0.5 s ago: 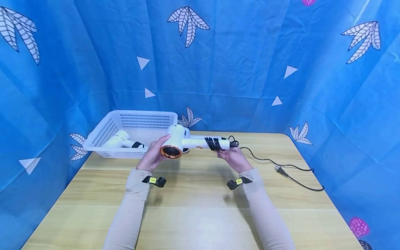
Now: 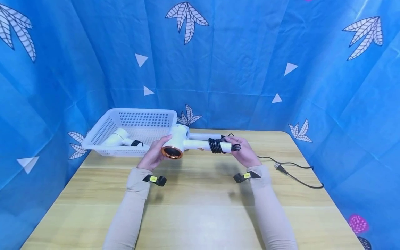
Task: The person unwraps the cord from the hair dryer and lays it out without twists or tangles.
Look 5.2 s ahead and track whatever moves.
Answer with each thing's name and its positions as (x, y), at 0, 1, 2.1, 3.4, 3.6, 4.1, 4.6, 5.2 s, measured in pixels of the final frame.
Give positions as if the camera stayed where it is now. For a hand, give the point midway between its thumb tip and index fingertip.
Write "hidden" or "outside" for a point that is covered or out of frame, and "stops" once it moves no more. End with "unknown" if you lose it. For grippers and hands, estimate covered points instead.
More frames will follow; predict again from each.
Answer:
right hand: (222, 140) (230, 132) (224, 145) (225, 160) (227, 158) (233, 150) (236, 143) (239, 132)

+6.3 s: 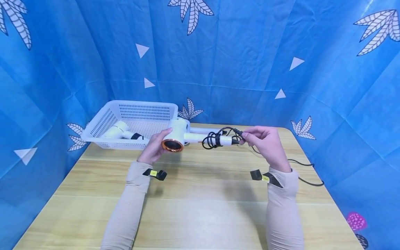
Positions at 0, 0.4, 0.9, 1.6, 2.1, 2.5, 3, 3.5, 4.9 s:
right hand: (239, 134) (236, 144) (233, 155) (233, 159) (236, 155) (239, 146) (243, 137) (248, 128) (251, 133)

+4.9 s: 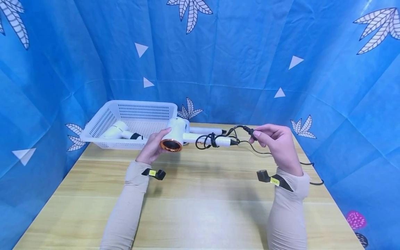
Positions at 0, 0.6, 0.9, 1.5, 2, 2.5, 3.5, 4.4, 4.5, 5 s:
right hand: (251, 132) (245, 142) (242, 146) (239, 150) (237, 151) (238, 150) (246, 146) (250, 132) (250, 131) (250, 127)

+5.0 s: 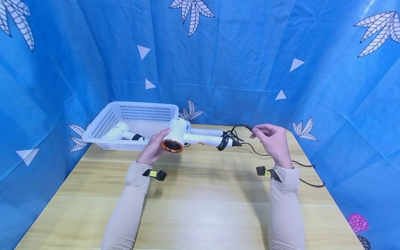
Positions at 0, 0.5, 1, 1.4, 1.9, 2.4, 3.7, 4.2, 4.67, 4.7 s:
right hand: (251, 129) (252, 127) (254, 131) (249, 137) (247, 145) (245, 148) (251, 136) (253, 131) (257, 128) (257, 128)

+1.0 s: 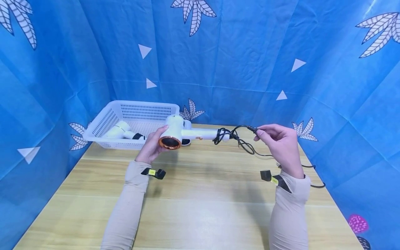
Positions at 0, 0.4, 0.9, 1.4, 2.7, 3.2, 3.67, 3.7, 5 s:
right hand: (255, 131) (250, 137) (248, 145) (246, 148) (251, 136) (254, 131) (258, 128) (258, 128) (263, 143)

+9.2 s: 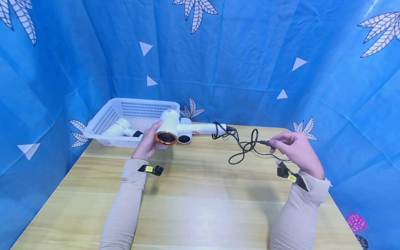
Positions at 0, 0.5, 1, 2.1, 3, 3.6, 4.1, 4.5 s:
white hair dryer with copper ring and black cord: (177, 128) (177, 128) (179, 131) (181, 135) (180, 134) (178, 130) stops
right hand: (268, 142) (271, 145) (264, 141) (275, 122) (297, 127) (285, 143) (272, 148) (265, 144)

